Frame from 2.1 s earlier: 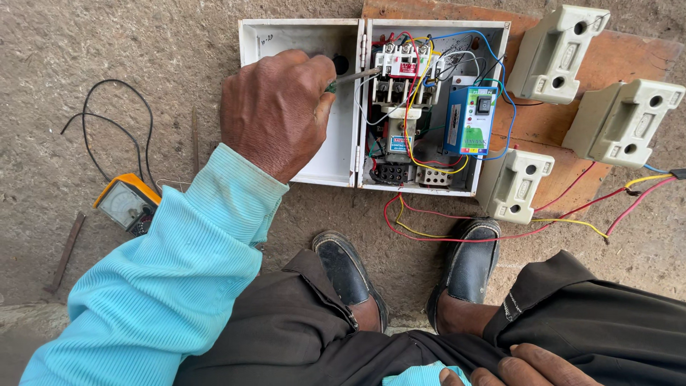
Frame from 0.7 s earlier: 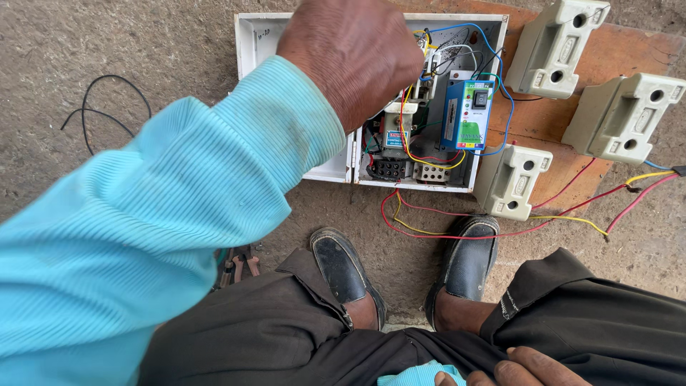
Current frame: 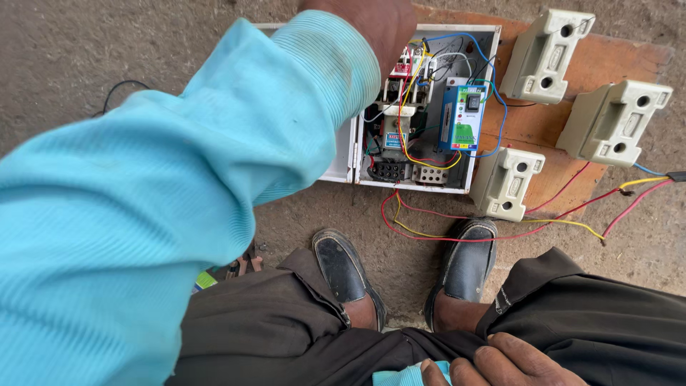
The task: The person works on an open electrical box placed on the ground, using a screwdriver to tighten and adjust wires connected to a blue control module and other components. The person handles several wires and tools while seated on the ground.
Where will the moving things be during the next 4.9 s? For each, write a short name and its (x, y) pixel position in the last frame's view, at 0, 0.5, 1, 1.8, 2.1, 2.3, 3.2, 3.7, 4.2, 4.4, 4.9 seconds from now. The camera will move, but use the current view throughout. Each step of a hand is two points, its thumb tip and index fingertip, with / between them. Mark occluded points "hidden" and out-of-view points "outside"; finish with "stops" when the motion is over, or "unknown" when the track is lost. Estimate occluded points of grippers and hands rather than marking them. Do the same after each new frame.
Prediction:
green-handled screwdriver: hidden hidden hidden hidden (323, 41) (331, 41) (348, 40) outside outside outside (289, 67)
white wire: (373, 118) (373, 118) (373, 118) (373, 118) (347, 106) (347, 106) (355, 111) (432, 14) (386, 55) (370, 69) (339, 93)
left hand: (378, 38)/(380, 33) (371, 52)/(373, 42) (376, 47)/(379, 37) (358, 55)/(360, 39) (330, 86)/(316, 88) (342, 82)/(332, 82) (354, 85)/(348, 89) (423, 29)/(414, 23) unknown
right hand: (471, 377)/(434, 365) (473, 373)/(433, 371) (475, 378)/(433, 370) (464, 376)/(433, 365) (460, 366)/(434, 364) unknown

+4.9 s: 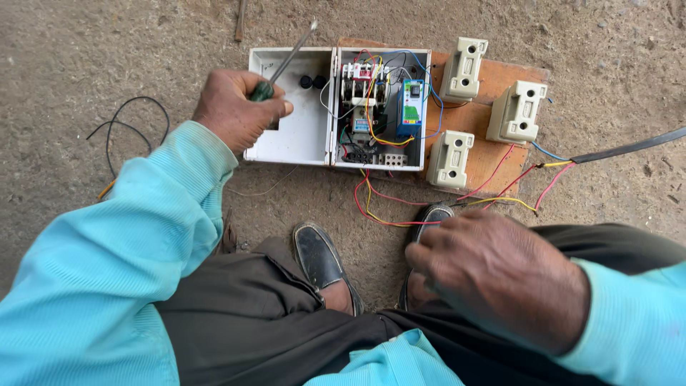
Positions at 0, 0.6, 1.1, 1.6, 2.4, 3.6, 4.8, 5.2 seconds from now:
green-handled screwdriver: (281, 68) (330, 112) (341, 112) (345, 107) (340, 110) (316, 103) (302, 208) (326, 185)
blue control module: (411, 107) (411, 107) (411, 107) (411, 107) (411, 107) (411, 107) (397, 113) (400, 103)
left hand: (291, 107)/(283, 105) (319, 133)/(306, 122) (330, 133)/(323, 121) (335, 130)/(328, 115) (334, 129)/(327, 115) (305, 123)/(297, 101) (275, 226)/(281, 221) (296, 209)/(302, 182)
right hand: (426, 283)/(428, 262) (440, 43)/(432, 32) (401, 60)/(398, 52) (394, 72)/(399, 70) (417, 65)/(413, 56) (452, 65)/(448, 48) (426, 139)/(405, 83) (431, 132)/(413, 78)

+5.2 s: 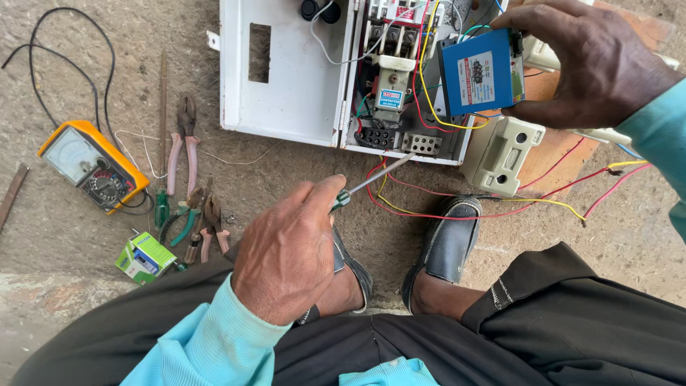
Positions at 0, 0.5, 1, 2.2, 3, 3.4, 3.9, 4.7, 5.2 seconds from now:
green-handled screwdriver: (362, 186) (382, 140) (449, 108) (407, 105) (400, 109) stops
blue control module: (480, 73) (489, 73) (484, 92) (485, 100) stops
left hand: (324, 218)/(331, 178) (408, 184)/(380, 195) (454, 139)/(448, 113) (444, 151)/(428, 137) (439, 154)/(427, 146) stops
right hand: (507, 110)/(500, 29) (515, 120)/(512, 19) (514, 136)/(502, 36) (507, 137)/(490, 36) (501, 125)/(480, 38) (499, 124)/(476, 39) (499, 126)/(475, 43) stops

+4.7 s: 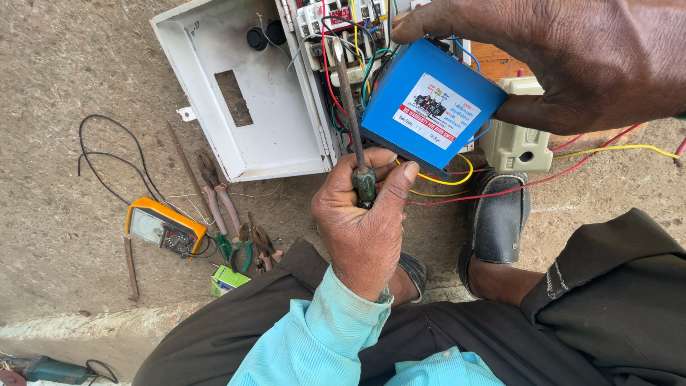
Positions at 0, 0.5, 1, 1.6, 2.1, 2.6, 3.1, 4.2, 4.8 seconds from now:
green-handled screwdriver: (353, 129) (352, 128) (356, 127) (358, 129) (319, 136) (321, 128) (325, 127) (297, 121) (295, 124)
blue control module: (433, 106) (432, 107) (433, 109) (442, 121) (443, 116) (438, 129) (438, 121) (418, 90) (413, 84)
left hand: (411, 167)/(397, 161) (410, 168)/(398, 163) (411, 169)/(399, 162) (407, 173)/(393, 158) (368, 162)/(360, 159) (370, 162)/(359, 162) (367, 157)/(358, 161) (336, 152)/(334, 145) (330, 154)/(325, 140)
right hand: (481, 108)/(407, 32) (486, 106)/(406, 30) (491, 105)/(407, 29) (513, 138)/(435, 48) (521, 137)/(441, 59) (502, 166)/(413, 95) (502, 158)/(420, 89) (463, 127)/(421, 29) (442, 123)/(419, 15)

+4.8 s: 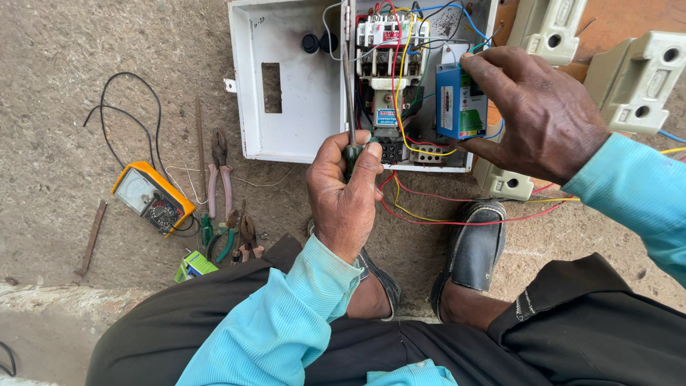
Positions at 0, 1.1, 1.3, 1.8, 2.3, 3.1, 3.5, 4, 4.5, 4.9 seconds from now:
green-handled screwdriver: (350, 116) (339, 121) (295, 109) hidden (343, 110) (291, 118) (322, 116) outside outside outside
blue control module: (462, 102) (509, 81) stops
thin black wire: hidden (665, 92) (665, 92) hidden hidden outside outside outside outside outside
left hand: (375, 146)/(370, 136) (401, 154)/(388, 165) (397, 158)/(366, 181) unknown
right hand: (465, 146)/(471, 56) (600, 219)/(579, 192) (598, 210)/(560, 199) (616, 213)/(584, 208) (589, 192)/(576, 191) (539, 15)/(545, 2) (542, 34)/(541, 8) (512, 86)/(494, 74) (526, 103)/(513, 90) outside

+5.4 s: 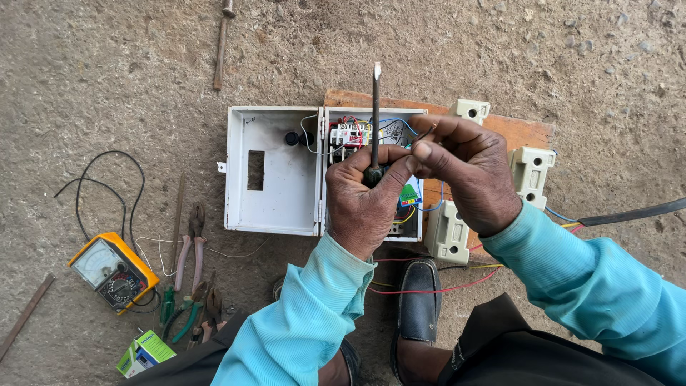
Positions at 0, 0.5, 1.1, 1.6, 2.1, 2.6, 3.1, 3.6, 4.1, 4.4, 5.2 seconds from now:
green-handled screwdriver: (375, 131) (366, 134) (368, 139) (379, 137) (375, 142) (382, 143) (380, 145) (386, 150) (382, 150) (375, 155) (348, 156)
thin black wire: (420, 137) (423, 143) (419, 144) (414, 162) (407, 171) (410, 170) (410, 171) (418, 174) (409, 177) (409, 177) (389, 167)
left hand: (415, 162)/(414, 156) (405, 165)/(403, 166) (405, 171)/(404, 171) (412, 171)/(411, 168) (405, 176)/(405, 173) (407, 180)/(405, 178) (407, 183)/(406, 179) (409, 183)/(405, 178) (408, 185)/(407, 179) (405, 185)/(402, 180) (387, 178)/(384, 174)
right hand: (428, 149)/(421, 138) (437, 137)/(430, 118) (456, 118)/(443, 125) (432, 167)/(429, 161) (419, 179)/(407, 150) (432, 169)/(425, 154) (426, 177)/(425, 161) (430, 157)/(434, 180) (423, 182)/(420, 167) (424, 179)/(429, 166) unknown

